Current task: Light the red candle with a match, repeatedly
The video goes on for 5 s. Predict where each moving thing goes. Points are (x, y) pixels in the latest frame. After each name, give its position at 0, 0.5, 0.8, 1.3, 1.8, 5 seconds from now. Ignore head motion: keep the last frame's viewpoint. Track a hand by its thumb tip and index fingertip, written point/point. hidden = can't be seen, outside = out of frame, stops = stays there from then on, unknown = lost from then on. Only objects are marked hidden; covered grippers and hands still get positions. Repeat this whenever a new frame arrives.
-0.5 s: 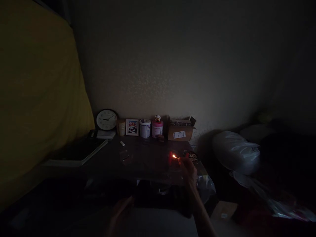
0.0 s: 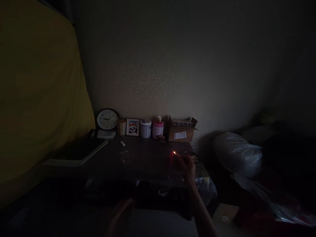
left hand: (123, 213)/(125, 202) (126, 210)/(127, 202) (128, 200)/(130, 199) (128, 209)/(130, 201) unknown
right hand: (180, 157)/(180, 157) (179, 155)/(178, 155) (178, 155)/(177, 155) (178, 155)/(177, 155) (177, 155)/(177, 154) (190, 177)/(190, 181)

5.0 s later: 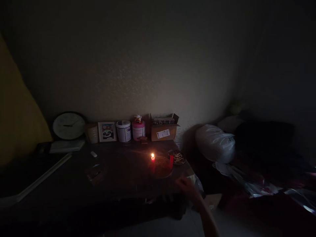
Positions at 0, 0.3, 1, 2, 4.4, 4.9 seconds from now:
small matchbox: hidden (124, 210) (137, 197) (135, 200) hidden hidden
right hand: (176, 180)/(176, 185) (142, 194)/(140, 201) (140, 199)/(138, 199) (135, 207)/(135, 202) unknown

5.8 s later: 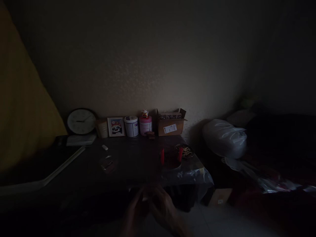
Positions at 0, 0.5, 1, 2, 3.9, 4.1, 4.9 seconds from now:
small matchbox: (146, 192) (146, 192) (148, 193) (147, 205) (147, 215) stops
left hand: (143, 191)/(148, 185) (144, 191)/(148, 185) (146, 190)/(151, 185) (146, 195)/(149, 196) (150, 196)/(153, 200) unknown
right hand: (150, 201)/(144, 194) (150, 201)/(145, 191) (151, 197)/(145, 188) (154, 195)/(150, 195) (156, 201)/(152, 203) (156, 201)/(152, 205) (156, 198)/(151, 198)

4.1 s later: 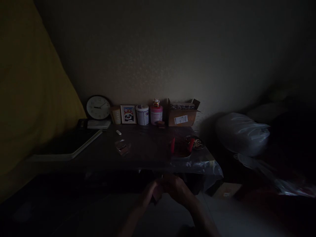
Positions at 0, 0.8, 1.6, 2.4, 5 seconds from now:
small matchbox: (157, 193) (157, 192) (155, 186) (158, 191) hidden
right hand: (165, 184)/(162, 186) (165, 181)/(161, 180) (166, 173)/(164, 173) (166, 181)/(158, 179) unknown

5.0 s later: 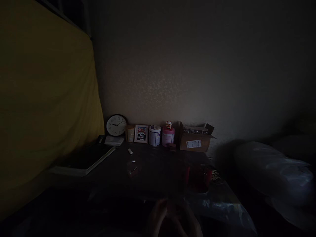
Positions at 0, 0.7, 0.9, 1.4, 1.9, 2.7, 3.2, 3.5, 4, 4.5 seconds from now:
small matchbox: hidden hidden (171, 207) (168, 209) (170, 211) (169, 212) (169, 211) (169, 209) (167, 213) (169, 210)
wooden match: hidden hidden hidden (179, 208) (178, 211) (179, 213) hidden hidden hidden (184, 217)
left hand: (166, 210)/(167, 202) (173, 207)/(170, 204) (169, 206)/(169, 202) (168, 208)/(171, 203) (171, 212)/(173, 204) (170, 211)/(173, 202) (171, 210)/(174, 202) (172, 210)/(174, 203) (169, 213)/(171, 206) (171, 212)/(174, 205)

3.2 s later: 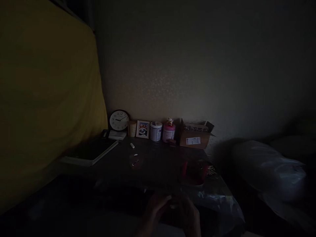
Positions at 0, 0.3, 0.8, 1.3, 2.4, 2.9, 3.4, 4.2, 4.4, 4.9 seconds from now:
small matchbox: (166, 197) (167, 196) (165, 199) (166, 197) (167, 196) (158, 197) (143, 198) (144, 202) (144, 200) (158, 187)
wooden match: hidden hidden hidden (179, 203) (186, 201) (191, 189) (196, 188) stops
left hand: (169, 197)/(172, 191) (169, 197)/(172, 191) (166, 200)/(168, 194) (168, 198)/(171, 193) (170, 197)/(171, 192) (158, 197)/(159, 194) (139, 201)/(142, 197) (140, 205)/(143, 198) (142, 204)/(144, 197) (160, 185)/(161, 182)
right hand: (178, 201)/(175, 196) (178, 201)/(175, 195) (178, 202)/(174, 200) (183, 202)/(179, 199) (187, 205)/(182, 201) (197, 193)/(193, 191) (202, 193)/(199, 191) (202, 193)/(199, 193) (201, 193)/(198, 192) (198, 192)/(195, 190)

